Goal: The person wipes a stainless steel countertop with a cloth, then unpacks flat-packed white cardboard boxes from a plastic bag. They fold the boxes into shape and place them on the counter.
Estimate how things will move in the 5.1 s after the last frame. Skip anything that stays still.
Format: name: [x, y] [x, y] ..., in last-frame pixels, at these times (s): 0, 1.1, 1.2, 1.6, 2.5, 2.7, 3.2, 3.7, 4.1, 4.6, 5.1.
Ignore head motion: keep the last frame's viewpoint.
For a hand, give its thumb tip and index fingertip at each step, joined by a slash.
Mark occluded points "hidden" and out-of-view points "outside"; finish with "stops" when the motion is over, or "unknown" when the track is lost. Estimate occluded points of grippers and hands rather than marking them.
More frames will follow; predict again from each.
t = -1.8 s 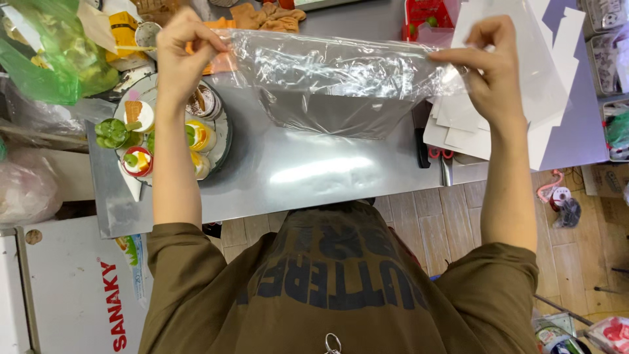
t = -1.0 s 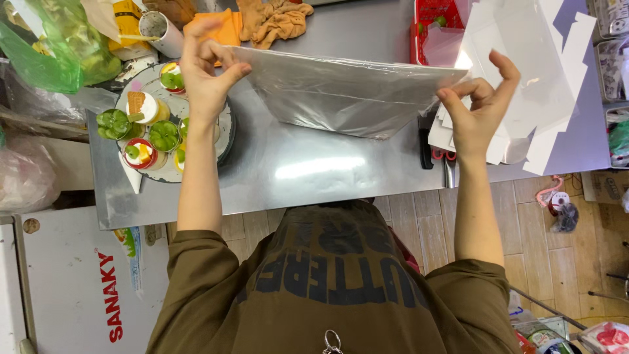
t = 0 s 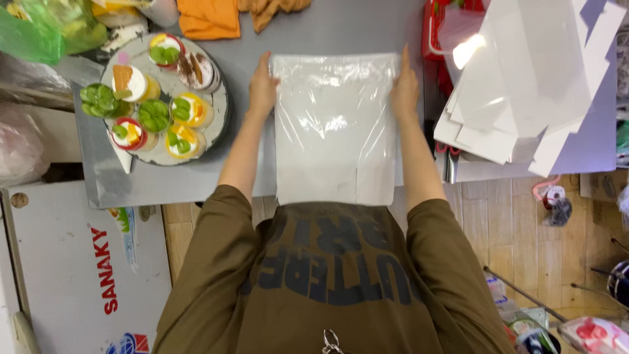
plastic bag of flat-packed boxes: [335, 130] [341, 118] [342, 121] [344, 122] [459, 45] outside outside outside outside stops
large white cardboard box blanks: [526, 88] [526, 88] [526, 88] [526, 88] [526, 88] [526, 88] [526, 88] [526, 88] [496, 92] [526, 93] [557, 106]
clear plastic sheets: [521, 69] [521, 69] [521, 69] [521, 69] [521, 69] [521, 69] [521, 69] [521, 69] [530, 61] [463, 19] [394, 86]
white rectangular card: hidden hidden hidden hidden hidden hidden hidden hidden hidden [495, 63] [501, 82]
left hand: [275, 84]/[272, 61] [318, 109]/[298, 87] [320, 116]/[296, 95] [312, 136]/[292, 119] [321, 106]/[324, 79] [396, 97]/[392, 61] [392, 101]/[391, 86] [405, 102]/[402, 97] [463, 66]/[453, 69] [368, 51]/[369, 41] [325, 99]/[331, 93]
right hand: [398, 85]/[405, 54] [363, 109]/[350, 96] [358, 110]/[350, 94] [355, 125]/[351, 108] [462, 166]/[468, 146] outside outside [532, 157]/[549, 144] [599, 122]/[566, 119] [600, 105]/[608, 92] outside

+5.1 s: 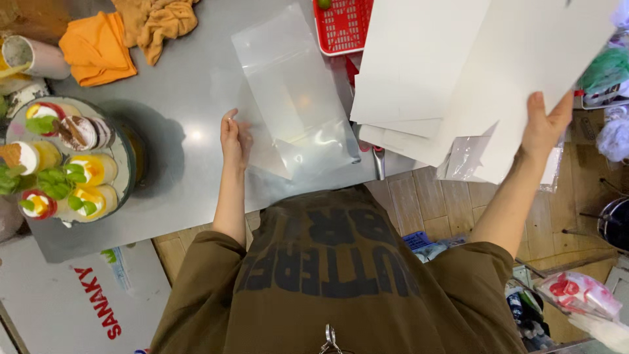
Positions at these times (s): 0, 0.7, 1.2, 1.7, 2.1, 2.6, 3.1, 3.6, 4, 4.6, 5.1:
large white cardboard box blanks: [472, 79] [517, 86] [528, 90] [519, 80] [492, 77] [442, 59] [418, 74] [298, 95] [132, 172] [119, 170] [166, 120]
clear plastic sheets: [293, 93] [280, 101] [280, 129] [280, 129] [280, 129] [280, 129] [280, 129] [280, 129] [280, 129] [252, 130] [404, 121]
white rectangular card: [408, 64] [371, 58] [371, 58] [292, 92] [282, 90] [282, 90] [282, 90] [282, 90] [282, 90] [254, 106] [439, 118]
small white slotted cardboard insert: [310, 149] [271, 154] [278, 154] [278, 154] [278, 154] [235, 178] [245, 153] [245, 153] [245, 153] [199, 156] [419, 149]
left hand: [230, 118]/[236, 109] [228, 107]/[238, 101] [272, 105]/[250, 82] [257, 64]/[265, 40] [255, 136]/[230, 114] [234, 183]/[225, 172] [296, 118]/[261, 77] [255, 142]/[208, 99] [195, 177]/[194, 146] [186, 167]/[191, 146] [195, 155]/[201, 143]
right hand: [535, 92]/[558, 73] [557, 131]/[575, 116] [569, 134]/[589, 117] [564, 135]/[586, 115] [545, 119]/[566, 97] [501, 89]/[528, 65] [473, 109]/[503, 95] [369, 141]/[351, 125] [339, 101]/[357, 84] [294, 98]/[298, 79] [473, 115]/[490, 99]

